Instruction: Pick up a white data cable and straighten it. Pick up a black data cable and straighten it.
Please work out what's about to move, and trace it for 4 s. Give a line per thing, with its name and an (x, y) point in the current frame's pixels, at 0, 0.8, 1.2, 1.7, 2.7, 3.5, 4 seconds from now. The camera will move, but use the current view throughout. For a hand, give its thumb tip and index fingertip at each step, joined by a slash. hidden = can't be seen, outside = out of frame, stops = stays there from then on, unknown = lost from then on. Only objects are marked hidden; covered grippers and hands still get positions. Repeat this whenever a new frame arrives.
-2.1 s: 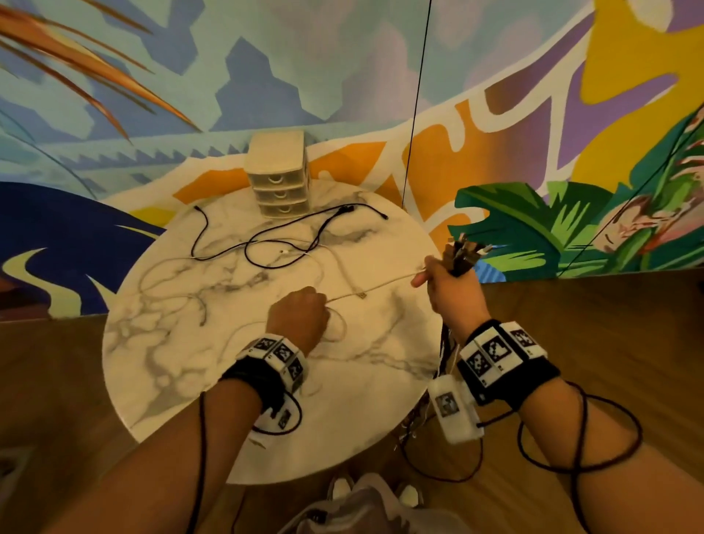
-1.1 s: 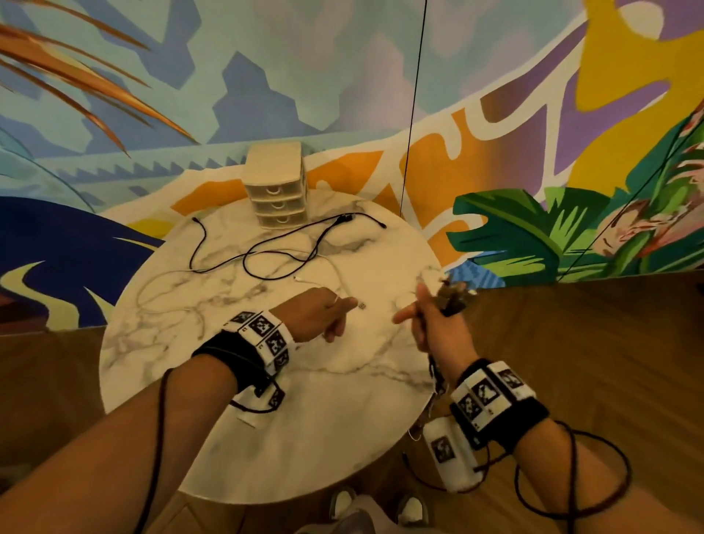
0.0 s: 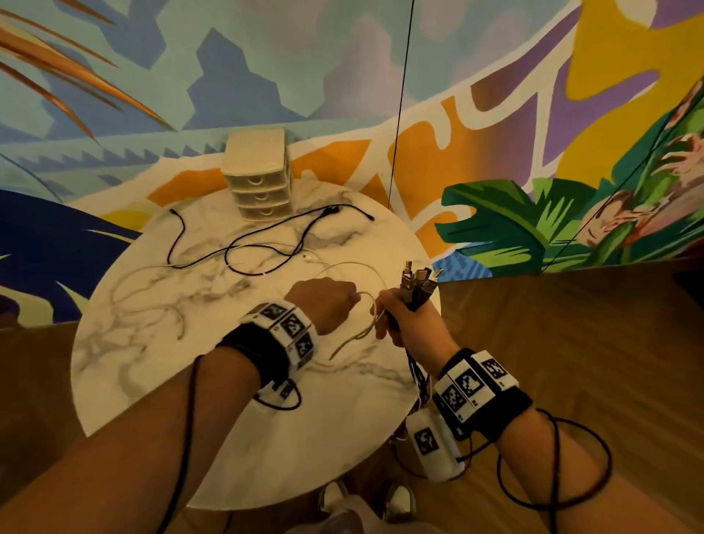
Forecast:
bundle of black and white cables: (411, 308) (430, 301) (429, 302) (451, 287) (509, 287) (456, 261) (582, 280)
white data cable: (365, 308) (373, 313) (377, 307) (374, 285) (430, 245) (409, 273) (470, 266)
left hand: (359, 290)/(349, 299) (368, 300)/(381, 305) (379, 286)/(395, 287) (345, 324)/(350, 332) (256, 209)/(246, 224) (412, 255)/(386, 256) (364, 270)/(347, 292)
right hand: (384, 289)/(374, 314) (402, 276)/(385, 283) (405, 283)/(391, 292) (432, 268)/(415, 274) (516, 252)/(494, 257) (426, 236)/(409, 244) (575, 235)/(552, 243)

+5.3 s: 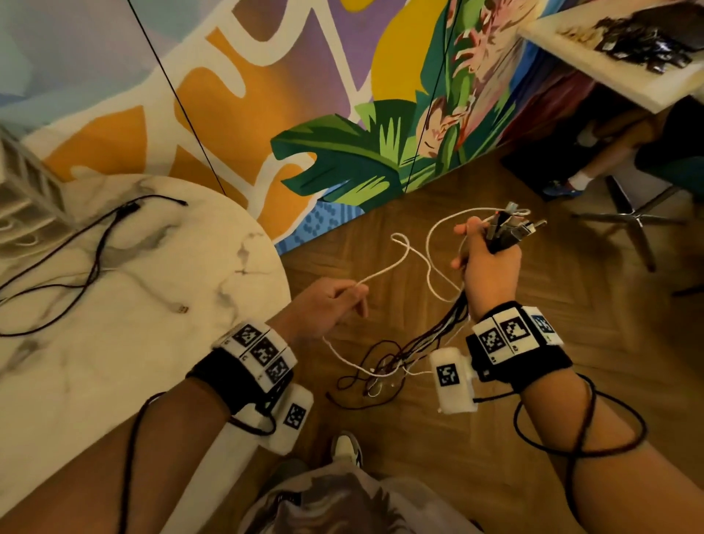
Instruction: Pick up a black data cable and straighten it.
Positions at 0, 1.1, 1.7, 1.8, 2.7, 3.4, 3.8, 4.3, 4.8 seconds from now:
bundle of black and white cables: (480, 270) (464, 261) (468, 257) (473, 260) (474, 244) (433, 232) (389, 249) (386, 220) (380, 246)
white data cable: (400, 248) (401, 245) (396, 209) (414, 219) (409, 281) hidden hidden hidden hidden
left hand: (363, 283)/(366, 310) (407, 292)/(406, 304) (435, 244)/(435, 256) (419, 218)/(421, 234) (398, 266)/(397, 263) (453, 214)/(456, 232) (429, 177)/(400, 196) (466, 89)/(427, 82) (422, 159)/(395, 170)
right hand: (475, 218)/(460, 227) (459, 211)/(438, 222) (458, 210)/(436, 215) (469, 209)/(445, 215) (472, 185)/(444, 211) (422, 208)/(408, 211) (387, 290)/(402, 305) (414, 303)/(424, 320) (423, 305)/(433, 307)

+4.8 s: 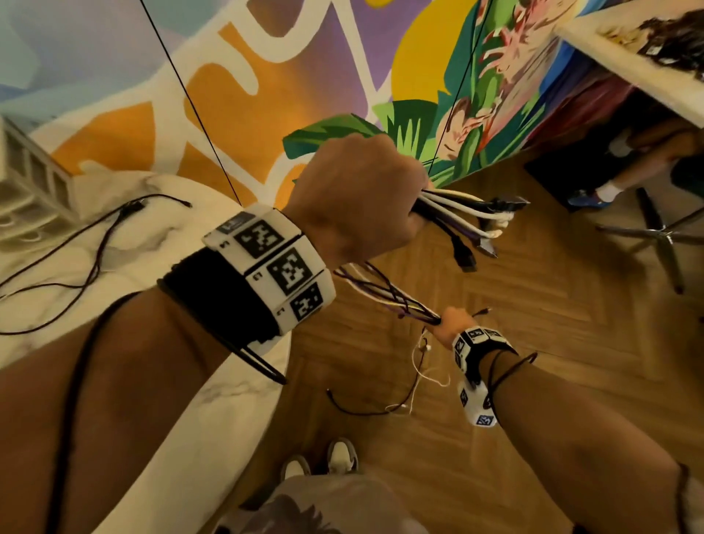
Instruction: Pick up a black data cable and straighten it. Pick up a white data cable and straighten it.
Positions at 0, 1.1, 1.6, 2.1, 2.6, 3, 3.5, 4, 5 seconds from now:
bundle of black and white cables: (385, 270) (378, 255) (334, 303) (299, 363) (301, 321) (321, 334) (283, 338) (214, 332) (240, 295)
white data cable: (83, 274) (83, 274) (83, 274) (83, 274) (83, 274) outside outside outside outside
left hand: (434, 196)/(403, 205) (367, 276)/(365, 273) (370, 270)/(359, 241) (332, 271)/(337, 264) (257, 272)/(262, 259) (155, 337)/(177, 315) (230, 340)/(229, 346) (162, 313)/(173, 305) (47, 345)/(56, 349)
right hand: (429, 328)/(440, 330) (355, 233)/(332, 258) (304, 302)/(299, 302) (294, 307)/(286, 313) (276, 299)/(277, 320) (295, 311)/(270, 310) (252, 340)/(236, 358) (182, 343)/(171, 357) (215, 256)/(225, 295)

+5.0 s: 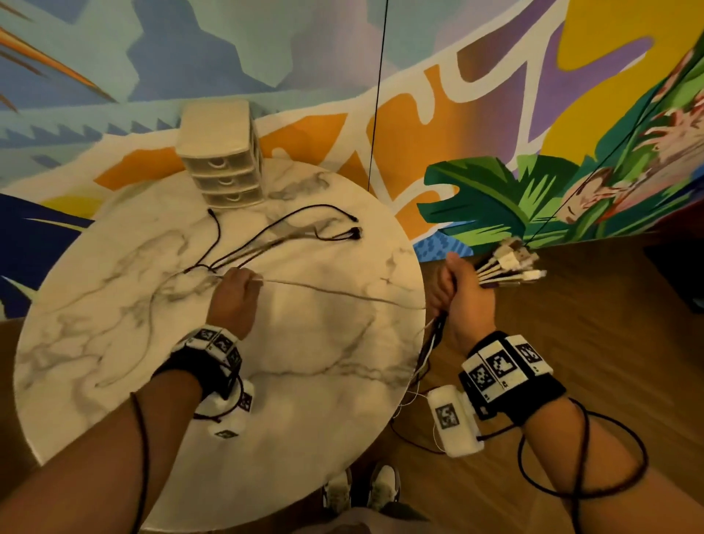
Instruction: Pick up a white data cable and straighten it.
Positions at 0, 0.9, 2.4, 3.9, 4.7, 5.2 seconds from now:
bundle of black and white cables: (462, 292) (404, 314) (450, 317) (577, 298) (582, 309) (597, 285)
white data cable: (275, 282) (299, 337) (358, 358) hidden hidden hidden
left hand: (257, 284)/(257, 290) (283, 357)/(280, 363) (315, 422)/(311, 428) (616, 285)/(597, 305) (613, 310)/(569, 308) (654, 256)/(613, 266)
right hand: (445, 254)/(454, 288) (381, 292)/(358, 312) (437, 282)/(433, 309) (510, 338)/(524, 350) (545, 326)/(546, 340) (525, 337)/(553, 360)

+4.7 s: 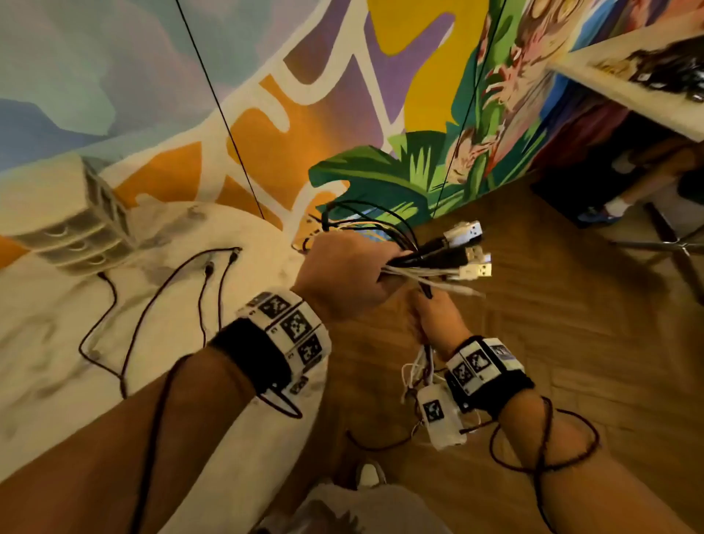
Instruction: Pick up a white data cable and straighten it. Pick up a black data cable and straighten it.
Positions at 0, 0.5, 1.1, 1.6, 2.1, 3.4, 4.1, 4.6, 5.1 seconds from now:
bundle of black and white cables: (412, 270) (411, 246) (392, 206) (394, 208) (378, 232) (363, 262) (344, 315) (341, 324) (349, 333)
black data cable: (148, 314) (148, 314) (148, 314) (148, 314) (148, 314) (148, 314) (148, 314) (129, 366) (134, 382)
left hand: (411, 266)/(387, 275) (433, 209)/(413, 226) (403, 121)/(400, 131) (406, 166)/(408, 162) (385, 224)/(376, 225) (359, 275)/(353, 272) (295, 284)/(289, 281) (207, 416)/(207, 401) (254, 348)/(252, 350)
right hand: (406, 292)/(406, 304) (381, 310)/(404, 323) (425, 333)/(434, 358) (402, 342)/(419, 313) (366, 249)/(363, 261) (339, 251)/(327, 273) (317, 308)/(326, 325) (316, 309)/(334, 334) (324, 321)/(341, 353)

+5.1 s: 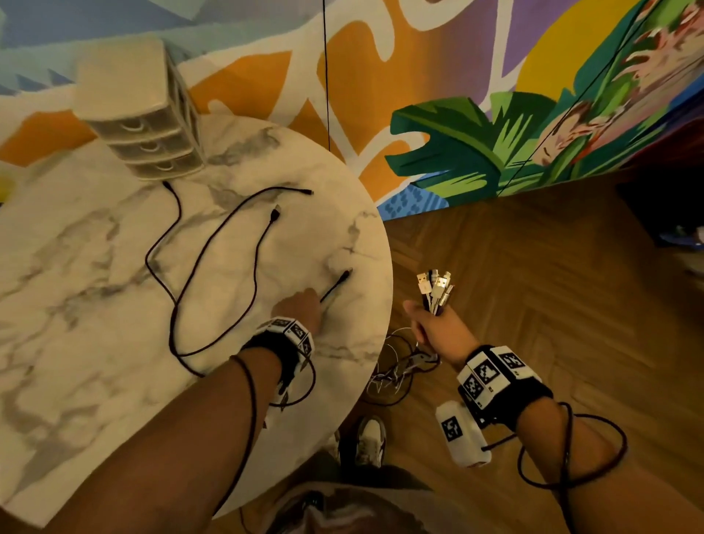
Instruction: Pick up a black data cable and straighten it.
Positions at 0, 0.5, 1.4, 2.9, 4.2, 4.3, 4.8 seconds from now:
bundle of black and white cables: (431, 319) (403, 314) (392, 331) (383, 305) (407, 324) (424, 333) (532, 353)
black data cable: (204, 314) (227, 340) outside outside outside hidden hidden
left hand: (315, 302)/(310, 302) (375, 337)/(366, 336) (381, 315)/(379, 308) (218, 346)/(220, 348) (347, 410)/(336, 399) (390, 357)/(385, 349) (451, 382)/(444, 352)
right hand: (404, 298)/(419, 338) (382, 296)/(365, 307) (366, 327)/(366, 339) (365, 269)/(359, 293) (388, 293)/(375, 325) (404, 299)/(391, 331) (523, 300)/(505, 344)

